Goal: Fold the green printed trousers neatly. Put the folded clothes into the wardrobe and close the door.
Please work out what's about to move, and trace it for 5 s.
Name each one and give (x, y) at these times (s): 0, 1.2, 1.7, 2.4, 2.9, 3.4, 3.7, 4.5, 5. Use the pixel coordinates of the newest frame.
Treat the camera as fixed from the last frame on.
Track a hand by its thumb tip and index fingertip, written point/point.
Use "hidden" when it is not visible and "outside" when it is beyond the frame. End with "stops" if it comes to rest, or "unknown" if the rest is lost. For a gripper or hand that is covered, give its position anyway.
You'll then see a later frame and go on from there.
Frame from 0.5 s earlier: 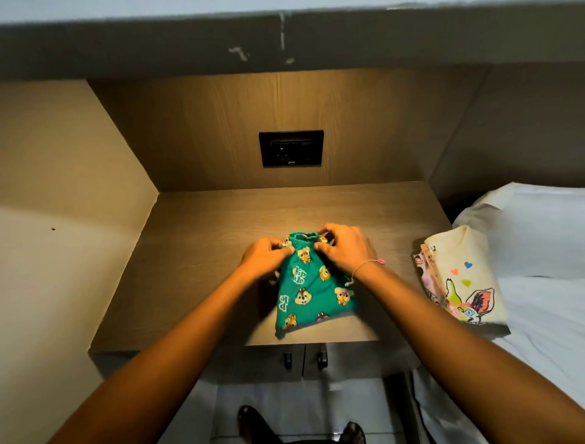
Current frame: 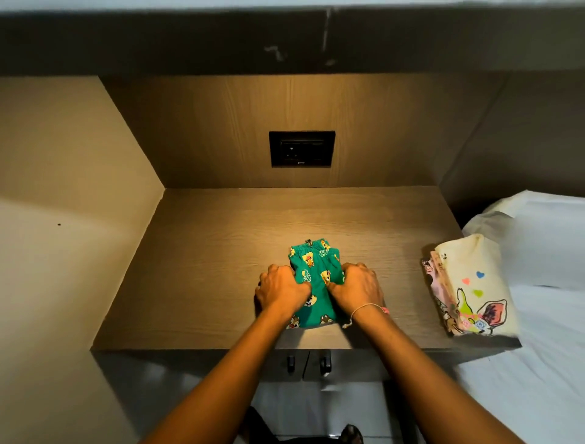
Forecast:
green printed trousers: (315, 282) (474, 273) (448, 260) (306, 265) (309, 270) (538, 349) hidden outside outside
stack of folded cream and pink clothes: (473, 287) (473, 287) (453, 316) (305, 317) (315, 334) outside hidden outside outside
left hand: (306, 283)/(294, 280) (458, 281)/(428, 252) (429, 268)/(420, 239) (285, 269)/(269, 246) (293, 277)/(280, 248) (448, 338)/(430, 220) unknown
right hand: (327, 282)/(339, 269) (499, 273)/(506, 259) (453, 275)/(462, 256) (318, 268)/(340, 243) (316, 272)/(335, 242) (573, 356)/outside unknown

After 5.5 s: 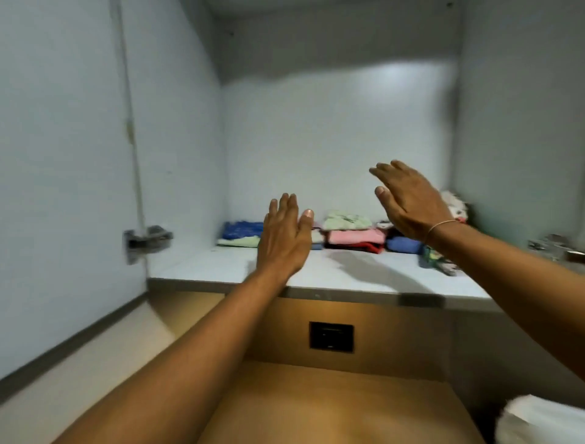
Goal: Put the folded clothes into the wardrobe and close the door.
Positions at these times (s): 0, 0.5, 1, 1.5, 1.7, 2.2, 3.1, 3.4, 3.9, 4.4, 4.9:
left wardrobe door: (62, 174) (62, 174) outside (202, 94) (217, 95) (216, 117) hidden hidden hidden (168, 39) (191, 133)
right wardrobe door: outside outside outside outside outside outside outside outside (526, 92) (447, 92) (463, 130)
right hand: (380, 189)/(375, 171) outside outside (292, 94)/(279, 36) (323, 125)/(315, 73) (320, 138)/(321, 94) unknown

